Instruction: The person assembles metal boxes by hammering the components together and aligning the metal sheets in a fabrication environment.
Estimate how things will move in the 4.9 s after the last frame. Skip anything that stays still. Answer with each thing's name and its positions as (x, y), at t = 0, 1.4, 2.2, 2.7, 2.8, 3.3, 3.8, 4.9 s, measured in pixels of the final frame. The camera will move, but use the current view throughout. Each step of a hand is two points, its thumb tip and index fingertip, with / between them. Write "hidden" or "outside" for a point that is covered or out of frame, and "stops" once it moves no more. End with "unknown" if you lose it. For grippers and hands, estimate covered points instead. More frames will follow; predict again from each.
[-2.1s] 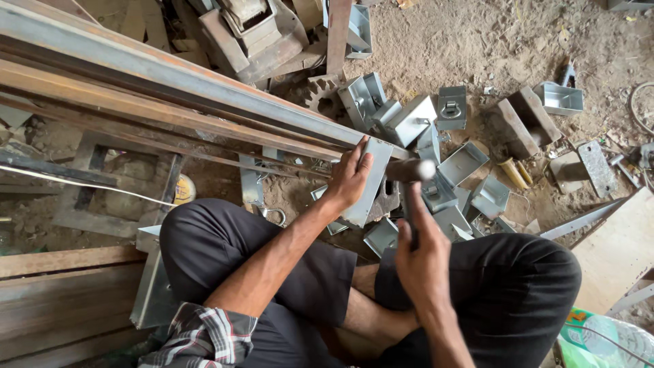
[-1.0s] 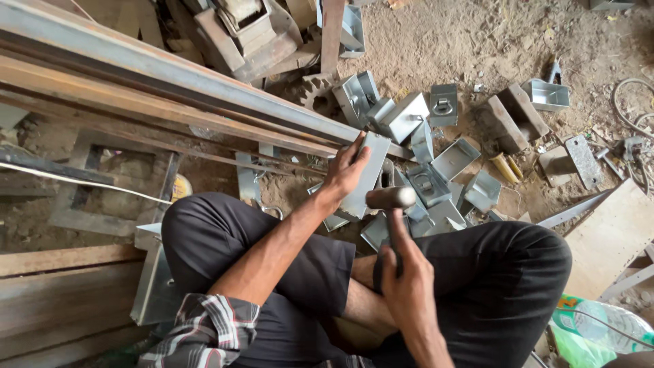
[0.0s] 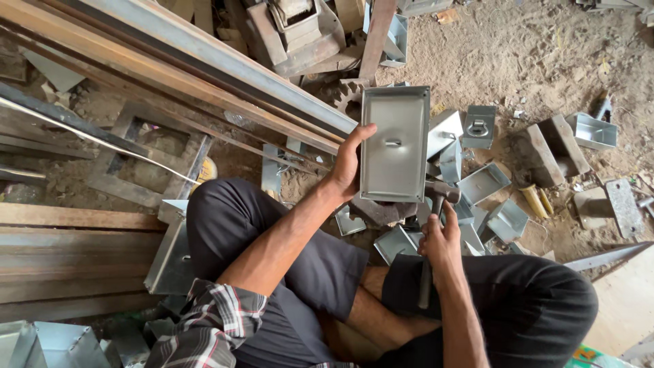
open rectangular sheet-metal box: (394, 144) (396, 152) (386, 165) (385, 165) (387, 165) (389, 175) stops
hammer with dark handle: (434, 220) (424, 215) (452, 198) (445, 193) (456, 194) (463, 197) (441, 187) (467, 231)
left hand: (372, 127)/(400, 134) (393, 146)/(389, 127) (389, 187)/(371, 156) (386, 185)/(371, 155) (386, 185)/(374, 160) (378, 188)/(375, 155) (378, 185)/(375, 164) (393, 192)/(384, 163)
right hand: (433, 217)/(441, 203) (420, 214)/(417, 213) (434, 218)/(468, 188) (429, 218)/(458, 182) (442, 214)/(473, 182) (447, 218)/(474, 189) (435, 205)/(450, 176) (461, 240)/(475, 215)

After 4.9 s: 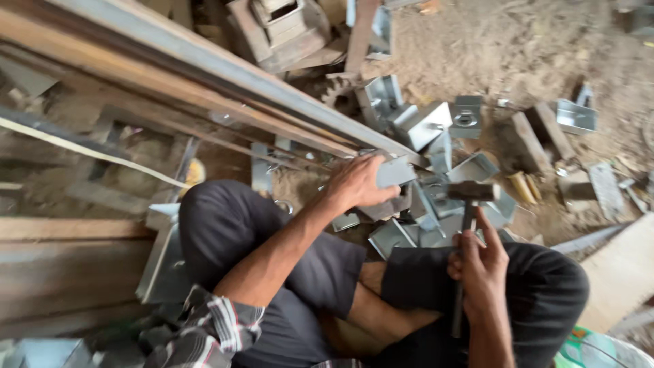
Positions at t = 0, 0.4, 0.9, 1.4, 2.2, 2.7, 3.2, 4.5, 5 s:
open rectangular sheet-metal box: (389, 174) (389, 204) (403, 152) (406, 154) (409, 154) (408, 153) (394, 152) (400, 140) (409, 156)
hammer with dark handle: (468, 225) (457, 230) (452, 231) (448, 232) (446, 233) (444, 233) (441, 229) (454, 227) (452, 222)
left hand: (393, 187)/(382, 158) (392, 227)/(379, 175) (411, 195)/(381, 126) (416, 192)/(383, 123) (416, 191)/(389, 125) (416, 191)/(388, 124) (405, 189)/(386, 126) (382, 131)/(371, 103) (379, 124)/(383, 104)
right hand: (463, 234)/(475, 209) (459, 231)/(466, 211) (453, 234)/(462, 213) (444, 236)/(439, 216) (441, 237)/(432, 217) (438, 237)/(429, 217) (429, 232)/(434, 208) (444, 229)/(440, 211) (442, 227)/(437, 210)

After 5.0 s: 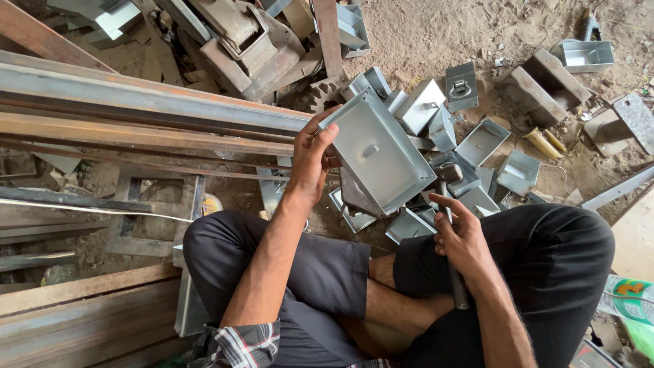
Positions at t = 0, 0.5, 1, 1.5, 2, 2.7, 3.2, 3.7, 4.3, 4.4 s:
open rectangular sheet-metal box: (376, 152) (375, 154) (359, 152) (379, 153) stops
hammer with dark handle: (445, 206) (448, 201) (445, 199) (438, 197) (461, 160) (448, 154) (452, 137) (442, 126) (451, 124) (437, 141)
left hand: (335, 130)/(340, 109) (366, 175)/(369, 125) (344, 157)/(335, 124) (359, 157)/(350, 129) stops
right hand: (435, 214)/(428, 197) (438, 210)/(460, 180) (431, 212)/(454, 180) (424, 210)/(448, 178) (448, 190)/(477, 146) (430, 186)/(451, 142) (440, 175)/(459, 132) (434, 162)/(449, 116) (437, 160)/(459, 122) (419, 166)/(432, 134)

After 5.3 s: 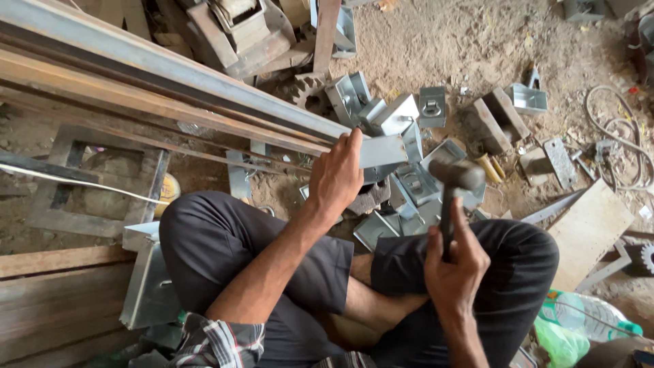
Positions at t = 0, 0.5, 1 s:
hammer with dark handle: (450, 202) (423, 199) (416, 193)
right hand: (435, 226)/(460, 195) (412, 224)/(430, 188) (411, 225)/(423, 184)

